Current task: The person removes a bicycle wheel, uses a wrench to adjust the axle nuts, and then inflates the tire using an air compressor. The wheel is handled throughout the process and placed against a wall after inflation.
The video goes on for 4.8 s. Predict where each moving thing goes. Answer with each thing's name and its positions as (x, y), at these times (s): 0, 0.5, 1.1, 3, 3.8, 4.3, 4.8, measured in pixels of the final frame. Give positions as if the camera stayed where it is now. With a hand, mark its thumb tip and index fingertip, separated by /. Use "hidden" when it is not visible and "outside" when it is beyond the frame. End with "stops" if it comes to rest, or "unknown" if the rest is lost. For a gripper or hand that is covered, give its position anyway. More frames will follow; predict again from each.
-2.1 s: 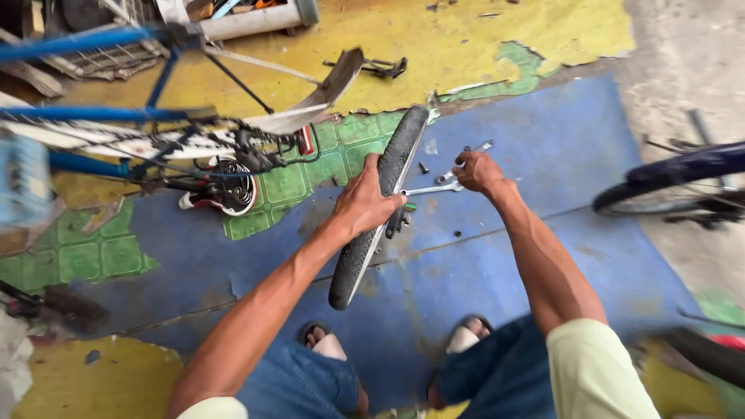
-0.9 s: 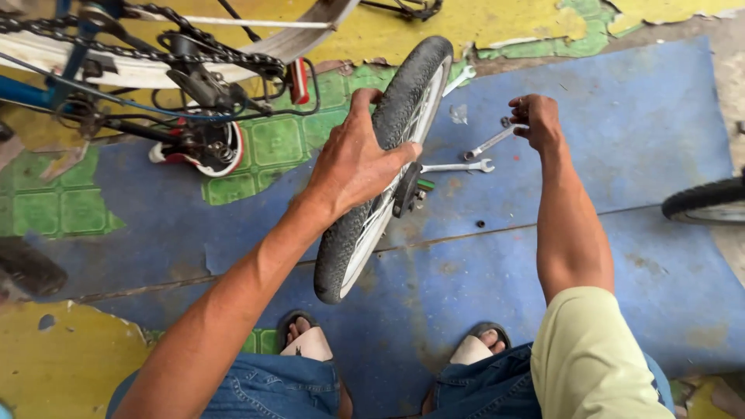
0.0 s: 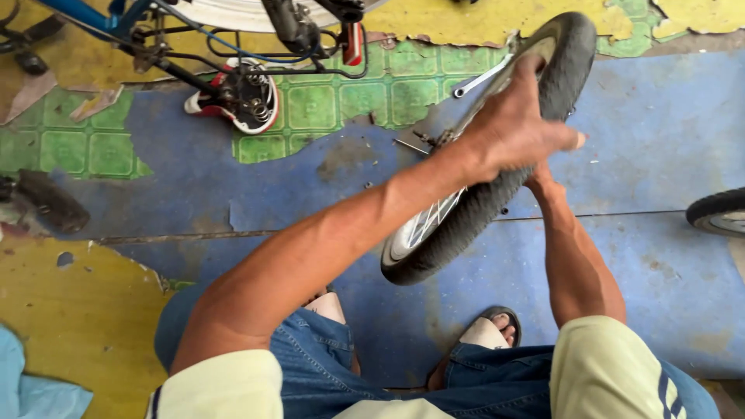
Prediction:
bicycle wheel with white rim and black tire: (487, 151) (513, 150) (505, 121) (561, 76) (513, 80) (484, 70) (489, 42)
left hand: (579, 142)/(531, 51) (602, 113)/(531, 25) (540, 84)/outside unknown
right hand: (488, 150)/(484, 135) (474, 167)/(475, 155) (513, 171)/(511, 167) (682, 78)/(704, 33) (607, 46)/(612, 8) (581, 57)/(572, 65) (520, 87)/(520, 71)

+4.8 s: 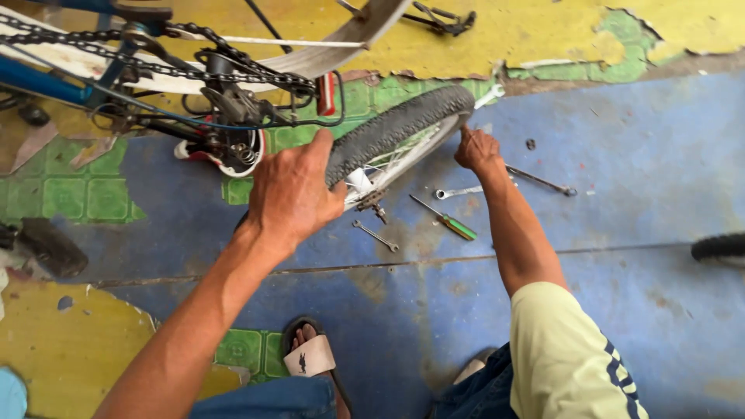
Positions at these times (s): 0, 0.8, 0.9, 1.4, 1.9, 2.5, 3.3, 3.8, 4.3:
bicycle wheel with white rim and black tire: (363, 161) (365, 154) (364, 159) (341, 186) (321, 197) (342, 191) (356, 208) (360, 190) (349, 172)
left hand: (341, 183)/(323, 153) (335, 169)/(319, 143) (334, 173)/(317, 145) (320, 180)/(308, 157) (299, 177)/(298, 150) (335, 172)/(336, 146) (421, 178)/(422, 171) (400, 154)/(403, 147) (371, 133)/(366, 131)
right hand: (461, 145)/(462, 126) (470, 137)/(462, 103) (472, 138)/(462, 111) (461, 189)/(465, 185) (471, 184)/(475, 184) (446, 204)/(450, 199) (431, 206)/(438, 205) (436, 214)/(442, 214) (380, 186)/(382, 208)

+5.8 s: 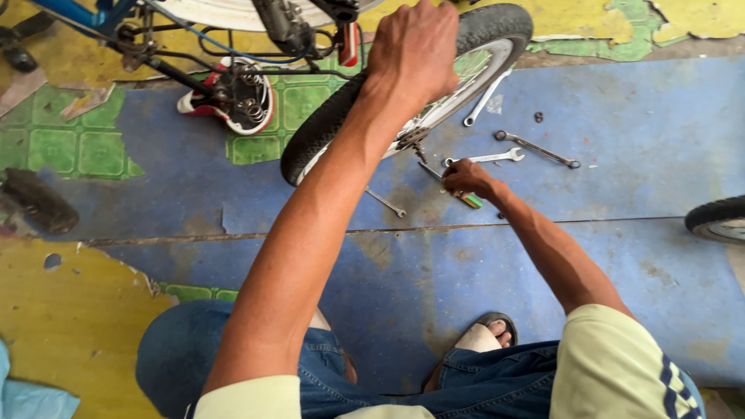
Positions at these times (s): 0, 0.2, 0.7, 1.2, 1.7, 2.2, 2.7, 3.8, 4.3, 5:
bicycle wheel with white rim and black tire: (407, 99) (408, 98) (409, 98) (407, 99) (407, 98) (408, 98) (406, 101) (325, 168) (316, 154) (323, 154)
left hand: (435, 64)/(433, 39) (433, 66)/(430, 38) (428, 65)/(427, 45) (429, 61)/(430, 44) (429, 63)/(428, 40) (440, 69)/(437, 43) (440, 73)/(437, 41) (274, 148)/(271, 98) (273, 122)/(258, 77) (297, 117)/(277, 71)
right hand: (439, 182)/(439, 182) (437, 178)/(437, 180) (448, 168)/(451, 170) (465, 174)/(461, 171) (466, 141)/(471, 144) outside outside (422, 57)/(433, 91) (397, 44)/(411, 71) (405, 41)/(424, 73)

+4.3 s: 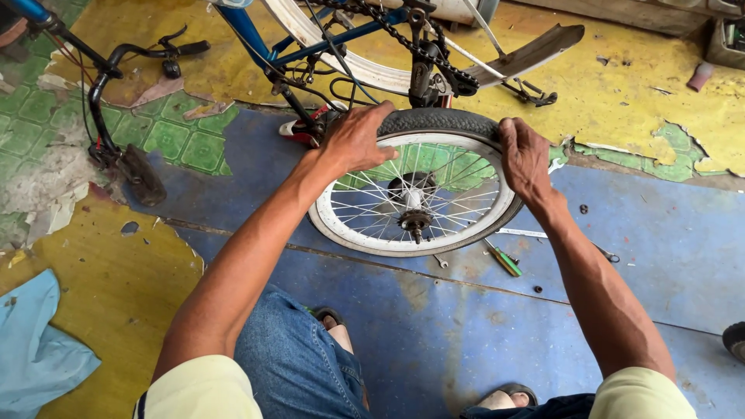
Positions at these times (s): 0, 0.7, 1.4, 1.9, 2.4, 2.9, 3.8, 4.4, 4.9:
bicycle wheel with white rim and black tire: (414, 186) (421, 187) (401, 186) (383, 186) (411, 192) (462, 191) (487, 183) (484, 178) (511, 148)
left hand: (388, 154)/(387, 121) (409, 156)/(404, 120) (364, 165)/(359, 118) (332, 170)/(328, 140) (354, 180)/(353, 155) (433, 184)/(425, 168) (457, 187)/(447, 170) (457, 199)/(458, 184) (506, 166)/(512, 152)
right hand: (506, 120)/(505, 142) (514, 119)/(516, 146) (491, 177)/(496, 151) (467, 193)/(477, 177) (498, 210)/(511, 199) (556, 205)/(560, 171) (510, 252)/(518, 255) (520, 228)/(518, 236) (606, 209)/(596, 220)

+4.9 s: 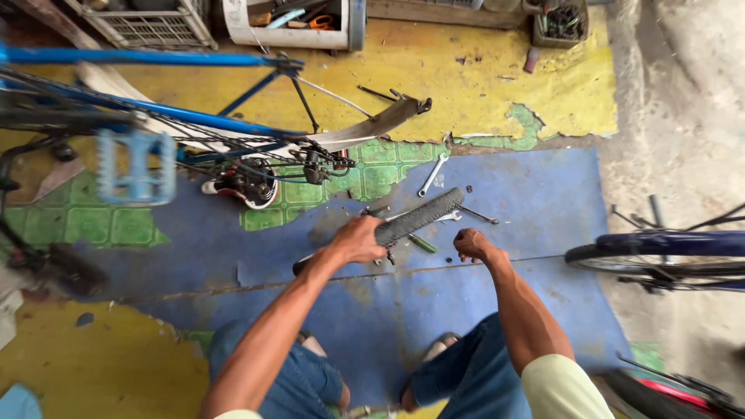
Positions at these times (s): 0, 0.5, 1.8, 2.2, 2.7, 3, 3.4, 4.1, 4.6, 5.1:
bicycle wheel with white rim and black tire: (382, 233) (276, 338) hidden hidden hidden hidden hidden outside outside hidden
left hand: (380, 250)/(384, 231) (296, 360)/(304, 334) unknown
right hand: (454, 241)/(452, 247) (469, 295)/(474, 302) outside outside outside outside outside outside outside outside

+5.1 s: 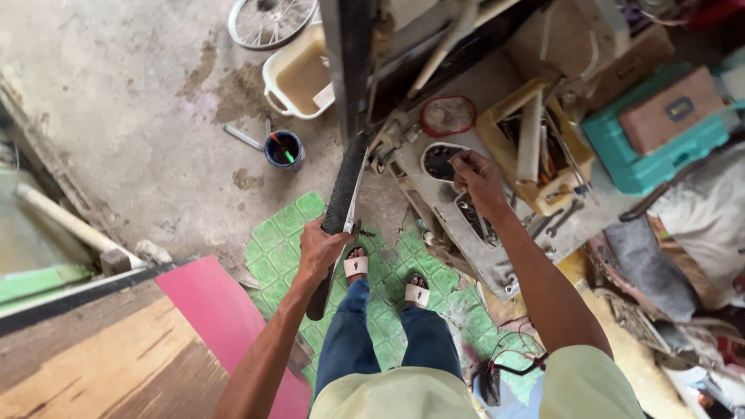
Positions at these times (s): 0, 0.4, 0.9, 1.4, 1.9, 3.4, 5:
bicycle wheel with white rim and black tire: (339, 226) (349, 254) (410, 351) outside outside outside outside
left hand: (349, 237)/(343, 226) (355, 268)/(350, 250) (390, 378)/(390, 350) outside outside outside outside
right hand: (456, 159)/(452, 163) (462, 224)/(456, 236) (472, 391)/(466, 388) outside outside outside outside

